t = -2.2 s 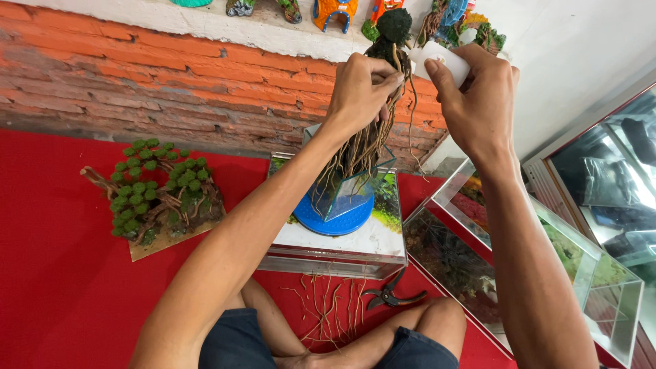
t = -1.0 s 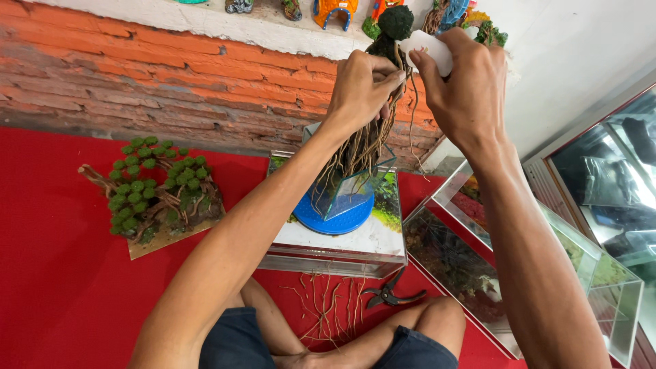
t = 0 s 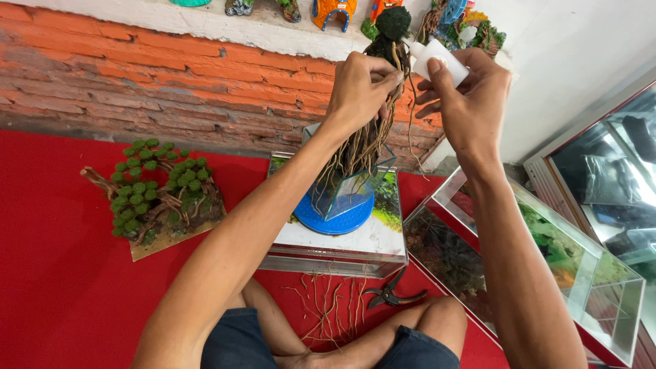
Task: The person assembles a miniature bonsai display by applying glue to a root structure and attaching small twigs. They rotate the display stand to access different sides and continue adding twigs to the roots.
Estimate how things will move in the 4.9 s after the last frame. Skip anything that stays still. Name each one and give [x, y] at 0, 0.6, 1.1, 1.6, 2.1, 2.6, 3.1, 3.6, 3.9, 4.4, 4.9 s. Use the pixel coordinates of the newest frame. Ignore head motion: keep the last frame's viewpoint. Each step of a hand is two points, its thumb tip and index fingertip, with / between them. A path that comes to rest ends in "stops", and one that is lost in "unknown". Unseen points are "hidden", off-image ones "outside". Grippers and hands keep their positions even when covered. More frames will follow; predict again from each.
white glue bottle: [438, 62] [429, 65] [428, 68] [424, 66] [424, 69] [423, 68] [430, 53] [418, 24] stops
left hand: [403, 75]/[405, 86] [403, 75]/[406, 84] [404, 73]/[405, 87] [402, 74]/[405, 86] [403, 78]/[402, 88] [404, 72]/[402, 79] [404, 73]/[403, 75] [406, 72]/[402, 80] [405, 71]/[401, 84] [397, 72]/[393, 83] [378, 29]/[396, 13]
right hand: [429, 61]/[433, 70] [420, 74]/[437, 69] [420, 74]/[438, 70] [415, 73]/[433, 70] [416, 76]/[434, 71] [416, 76]/[434, 71] [423, 57]/[430, 49] [417, 23]/[424, 26] [419, 23]/[426, 28] [418, 23]/[427, 28] [420, 23]/[424, 21]

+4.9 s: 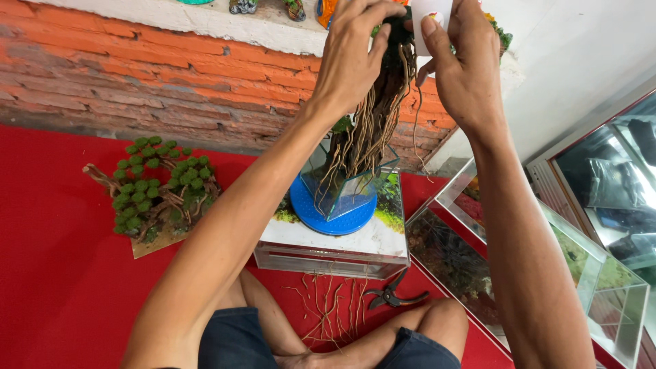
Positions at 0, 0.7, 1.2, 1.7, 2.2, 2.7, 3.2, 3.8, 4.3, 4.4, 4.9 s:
white glue bottle: [430, 23] [441, 70] [441, 67] [439, 60] [438, 56] [439, 57] [442, 59] [452, 63] [447, 70] stops
left hand: [384, 28]/[403, 11] [364, 35]/[409, 17] [356, 44]/[408, 18] [355, 47]/[408, 18] [352, 44]/[407, 15] [355, 48]/[409, 17] [351, 47]/[409, 17] [352, 45]/[408, 16] [352, 42]/[407, 14] stops
right hand: [427, 22]/[431, 20] [434, 74]/[444, 79] [432, 68]/[445, 72] [428, 60]/[440, 61] [427, 55]/[439, 57] [428, 55]/[439, 58] [432, 58]/[439, 61] [443, 65]/[445, 68] [438, 71]/[445, 75] stops

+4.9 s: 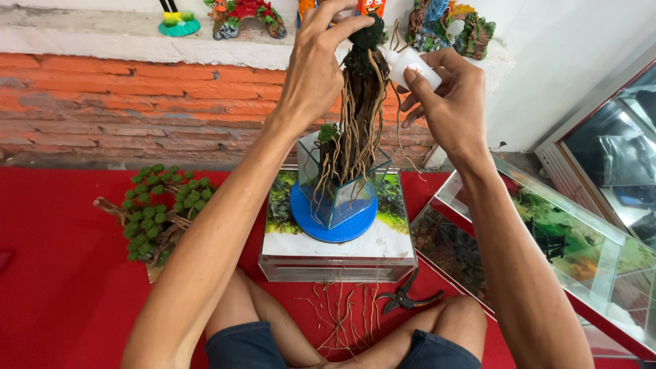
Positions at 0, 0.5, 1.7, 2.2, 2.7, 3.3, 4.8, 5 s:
white glue bottle: [412, 70] [411, 70] [378, 241] [379, 246] [372, 241] stops
glass tank with root-covered bonsai trunk: [348, 145] [348, 145] [348, 145] [348, 145] [348, 145] [345, 160] stops
left hand: [321, 52]/[371, 20] [321, 53]/[370, 18] [301, 257]/[314, 235] [310, 320]/[320, 310] [298, 267]/[303, 257] [312, 228]/[314, 198] [312, 247]/[305, 209] [311, 244]/[303, 206]
right hand: [405, 70]/[414, 75] [405, 72]/[412, 75] [372, 245]/[384, 235] [370, 247]/[380, 239] [388, 227]/[397, 210] [399, 192]/[377, 187] [387, 206]/[366, 208] [384, 208]/[364, 210]

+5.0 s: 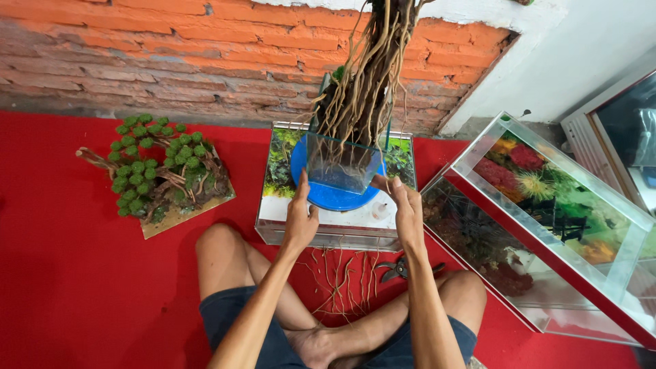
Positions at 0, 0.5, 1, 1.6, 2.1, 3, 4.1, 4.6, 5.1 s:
glass tank with root-covered bonsai trunk: [356, 112] [356, 110] [356, 109] [352, 109] [353, 108] [349, 109] [347, 106] [347, 106] [345, 133]
left hand: [312, 208]/[305, 167] [321, 216]/[309, 175] [325, 213]/[311, 173] [315, 194]/[302, 152] [312, 207]/[311, 167] [311, 201]/[300, 158] [321, 200]/[306, 157] [317, 185]/[304, 144] [314, 208]/[319, 191]
right hand: [396, 175]/[373, 175] [434, 143]/[417, 145] [424, 109]/[394, 106] [431, 133]/[399, 129] [424, 153]/[397, 143] [383, 175]/[377, 161] [417, 126]/[401, 116] [410, 144]/[399, 129] [417, 200]/[408, 194]

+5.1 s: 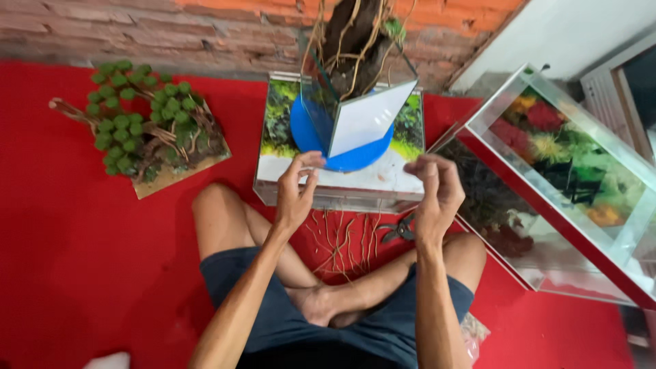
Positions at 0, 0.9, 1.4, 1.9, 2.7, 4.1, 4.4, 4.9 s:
white glue bottle: [382, 175] [382, 175] [382, 175] [382, 175] [382, 175] [382, 175] [382, 175] [394, 157]
thin tan twig: hidden hidden [364, 240] [370, 238] [342, 234] [356, 193] [351, 185] [351, 142]
left hand: [316, 172]/[321, 154] [323, 246]/[325, 245] [347, 242]/[352, 241] [333, 233]/[338, 232] [344, 236]/[346, 236] [370, 194]/[373, 192] [359, 188]/[363, 184] [358, 141]/[361, 141]
right hand: [431, 165]/[420, 158] [347, 241]/[350, 242] [362, 235]/[364, 238] [367, 230]/[370, 234] [348, 222]/[357, 218] [396, 170]/[391, 174] [384, 191]/[402, 168] [384, 162]/[395, 159]

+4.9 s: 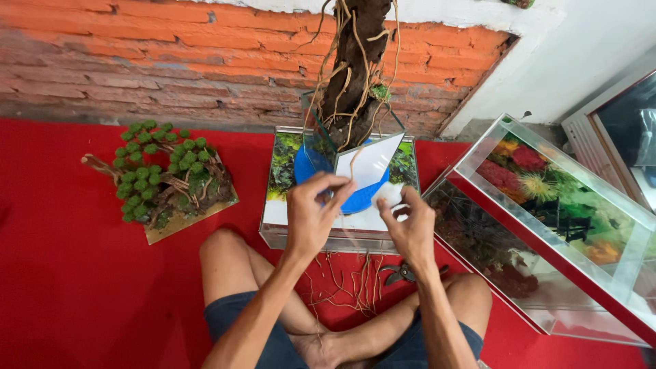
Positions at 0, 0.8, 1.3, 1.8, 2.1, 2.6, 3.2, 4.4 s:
white glue bottle: [388, 197] [399, 100] [411, 113] [394, 118] [386, 118] [399, 117] [399, 129] [402, 123]
thin tan twig: [346, 184] [374, 74] [359, 120] [358, 128] [355, 127] [355, 122] stops
left hand: [353, 184]/[355, 184] [383, 72]/[379, 72] [366, 124]/[363, 128] [364, 133]/[358, 136] [360, 127]/[352, 128] [362, 116]/[357, 121] [359, 118]/[353, 123] [356, 122]/[353, 130]
right hand: [380, 202]/[390, 199] [386, 110]/[395, 103] [401, 109]/[406, 104] [374, 107]/[377, 117] [364, 108]/[367, 119] [377, 105]/[379, 115] [388, 122]/[395, 119] [389, 121]/[399, 121]

